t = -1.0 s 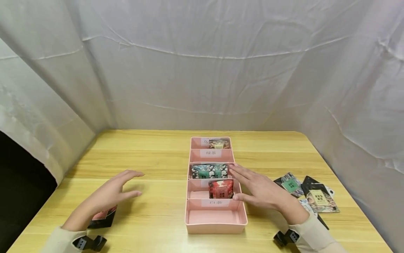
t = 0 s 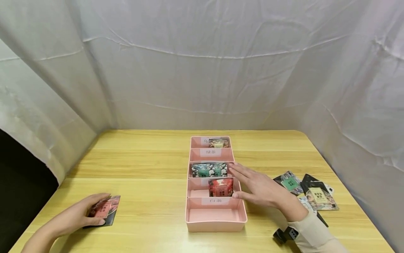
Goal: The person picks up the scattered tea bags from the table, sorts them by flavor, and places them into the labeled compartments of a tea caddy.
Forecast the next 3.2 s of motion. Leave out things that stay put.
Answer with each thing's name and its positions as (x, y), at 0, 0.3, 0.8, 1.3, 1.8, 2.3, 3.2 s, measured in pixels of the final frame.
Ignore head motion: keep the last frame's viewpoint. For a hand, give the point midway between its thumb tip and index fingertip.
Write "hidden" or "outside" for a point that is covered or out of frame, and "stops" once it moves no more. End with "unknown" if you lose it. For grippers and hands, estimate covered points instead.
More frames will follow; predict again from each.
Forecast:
red and black tea bag: (103, 211) (104, 211) (105, 207) (118, 193) (137, 180) (156, 167) (183, 158)
left hand: (111, 206) (108, 208) (114, 200) (121, 185) (139, 172) (156, 161) (182, 153)

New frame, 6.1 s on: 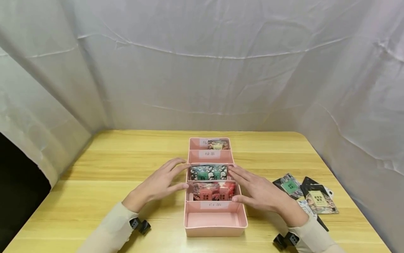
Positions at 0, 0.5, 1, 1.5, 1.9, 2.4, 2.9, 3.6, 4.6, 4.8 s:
green and black tea bag: (289, 186) (289, 186) (289, 186) (289, 186) (289, 186) (289, 186) (284, 185) (285, 185) (276, 175) (270, 173)

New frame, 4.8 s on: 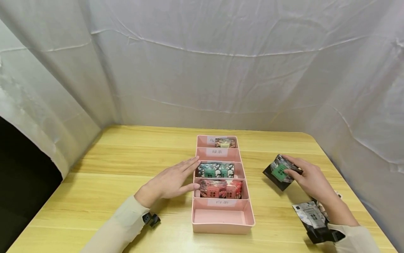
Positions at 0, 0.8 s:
green and black tea bag: (281, 172) (262, 162)
right hand: (284, 162) (267, 152)

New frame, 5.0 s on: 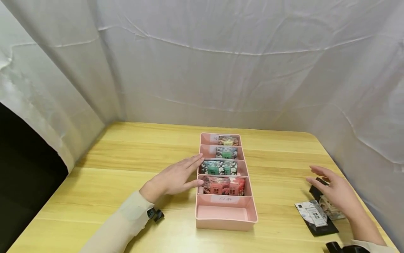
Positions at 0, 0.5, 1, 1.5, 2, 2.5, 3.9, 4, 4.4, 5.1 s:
yellow and black tea bag: (328, 205) (328, 205) (330, 202) (322, 191) (321, 187) (309, 184) (263, 167) (260, 169) (250, 181) (233, 203)
white and black tea bag: hidden (318, 185) (318, 185) (309, 185) (315, 187) stops
right hand: (310, 172) (319, 181) (328, 189) (321, 181) (324, 172) (314, 172) (267, 154) (263, 156) (250, 166) (229, 189)

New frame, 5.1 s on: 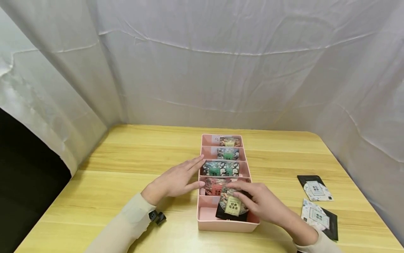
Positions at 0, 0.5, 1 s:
right hand: (230, 190) (228, 200) (229, 202)

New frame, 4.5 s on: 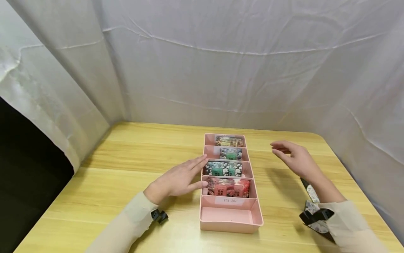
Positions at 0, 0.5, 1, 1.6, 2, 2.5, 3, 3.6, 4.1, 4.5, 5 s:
white and black tea bag: (317, 222) (317, 222) (317, 222) (320, 221) (320, 219) (307, 212) (289, 191) (271, 177) (251, 187) (242, 195) (235, 209)
right hand: (273, 147) (305, 162) (312, 184) (320, 213) (320, 215) (308, 204) (290, 178) (277, 166) (258, 175) (249, 182) (242, 195)

